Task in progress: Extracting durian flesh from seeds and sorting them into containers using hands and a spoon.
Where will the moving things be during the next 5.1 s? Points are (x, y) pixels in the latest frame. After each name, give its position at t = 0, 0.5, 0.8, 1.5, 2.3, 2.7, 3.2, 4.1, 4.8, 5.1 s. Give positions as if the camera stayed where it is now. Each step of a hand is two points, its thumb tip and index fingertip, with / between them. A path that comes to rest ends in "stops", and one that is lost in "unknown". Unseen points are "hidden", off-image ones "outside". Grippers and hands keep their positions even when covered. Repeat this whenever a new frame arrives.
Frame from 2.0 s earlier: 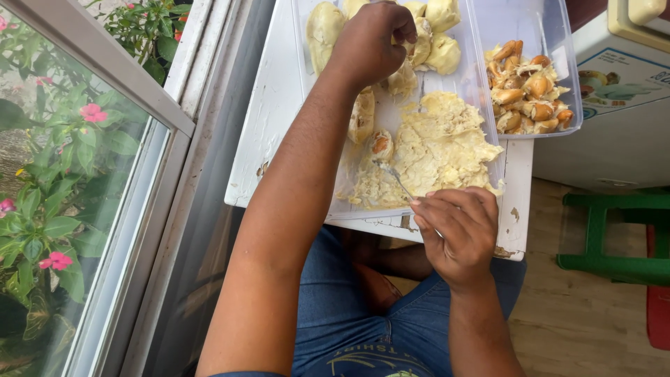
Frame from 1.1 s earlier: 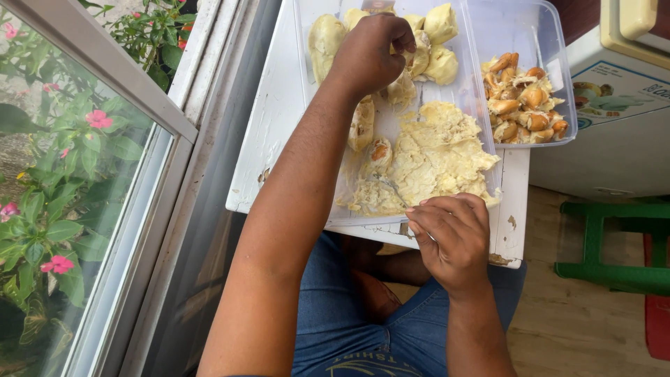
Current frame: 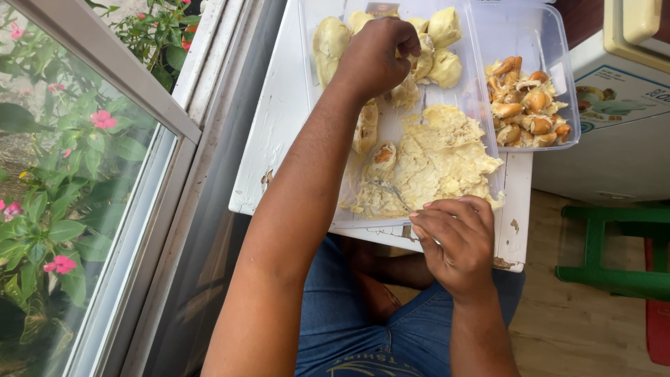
metal spoon: (410, 212) (418, 203) (415, 199) (411, 203) (408, 205) (400, 206) (409, 210) (410, 204) (417, 202) (423, 203)
right hand: (415, 221)/(413, 220) (423, 219)/(421, 212) (425, 220)/(421, 212) (420, 219)/(415, 213) (414, 219)/(411, 213) (405, 223)/(404, 219) (411, 227)/(411, 223) (412, 221)/(412, 218) (418, 218)/(418, 215) (427, 222)/(426, 216)

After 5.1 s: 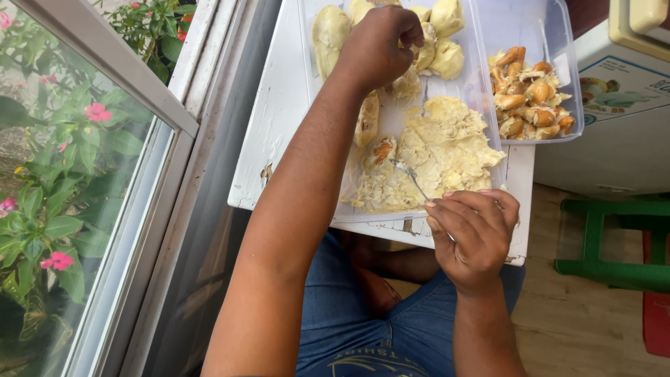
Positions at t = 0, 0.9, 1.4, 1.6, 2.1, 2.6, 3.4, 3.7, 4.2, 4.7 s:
metal spoon: (425, 196) (443, 182) (443, 180) (438, 183) (431, 188) (427, 188) (438, 189) (430, 200) stops
right hand: (429, 215)/(428, 209) (456, 195)/(453, 192) (461, 190)/(455, 188) (455, 191)/(449, 189) (446, 195)/(443, 198) (441, 196)/(438, 198) (452, 198)/(446, 198) (441, 208)/(437, 207) (441, 213)/(435, 213) (439, 213)/(435, 213)

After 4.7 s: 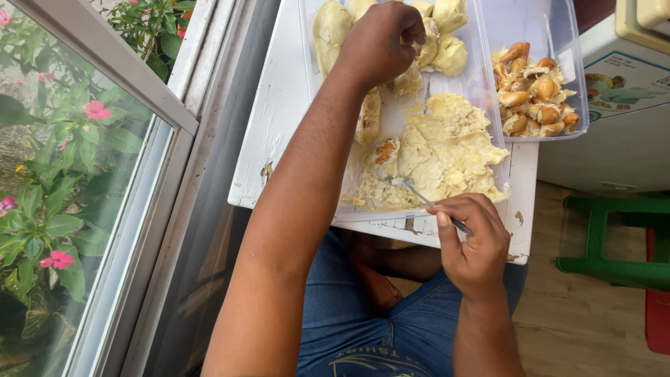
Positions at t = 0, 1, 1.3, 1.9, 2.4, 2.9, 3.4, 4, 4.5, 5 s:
metal spoon: (428, 202) (426, 204) (430, 193) (426, 198) (420, 203) (423, 207) (431, 203) (443, 194) (436, 198) (435, 187)
right hand: (441, 212)/(436, 211) (435, 216)/(435, 213) (435, 206)/(437, 201) (425, 215)/(424, 205) (423, 219)/(422, 213) (428, 217)/(423, 213) (435, 220)/(435, 211) (442, 212)/(443, 204) (437, 219)/(438, 209) (444, 202)/(439, 196)

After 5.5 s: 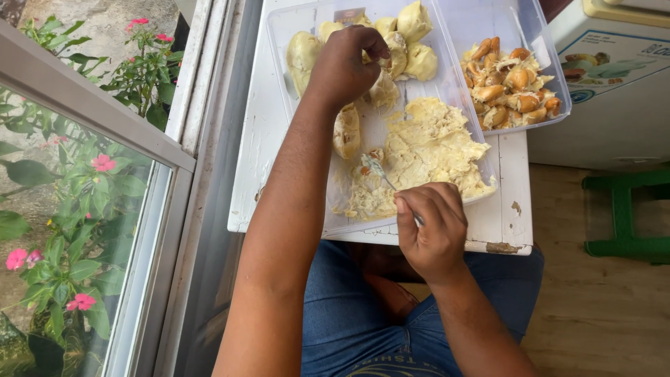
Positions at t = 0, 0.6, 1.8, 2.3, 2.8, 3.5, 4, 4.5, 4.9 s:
metal spoon: (394, 190) (373, 199) (376, 203) (376, 214) (380, 206) (392, 210) (405, 211) (440, 182) (431, 183)
right hand: (399, 201)/(397, 200) (370, 206)/(373, 205) (375, 216)/(377, 215) (377, 224)/(378, 222) (382, 218)/(382, 216) (389, 224)/(394, 222) (411, 222)/(411, 215) (459, 187)/(451, 187) (447, 184)/(438, 189)

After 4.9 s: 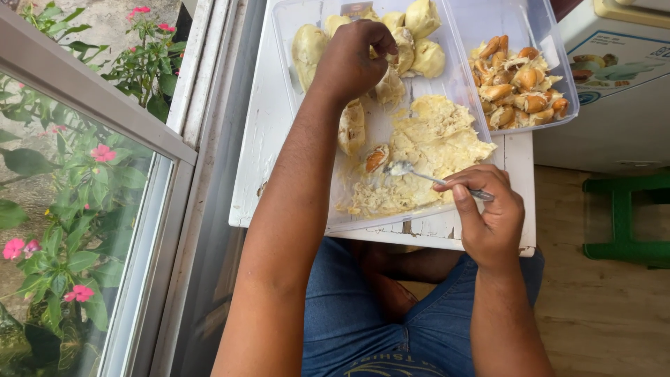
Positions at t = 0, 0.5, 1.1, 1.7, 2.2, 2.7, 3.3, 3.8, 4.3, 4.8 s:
metal spoon: (439, 182) (442, 177) (427, 184) (425, 195) (425, 202) (424, 197) (410, 179) (416, 164) (415, 165) (428, 157)
right hand: (455, 184)/(446, 188) (461, 181)/(454, 183) (441, 187)/(431, 192) (440, 197)/(429, 201) (436, 207)/(427, 207) (437, 206)/(428, 203) (416, 193)/(411, 185) (424, 171)/(419, 170) (420, 173)/(416, 174) (440, 157)/(434, 157)

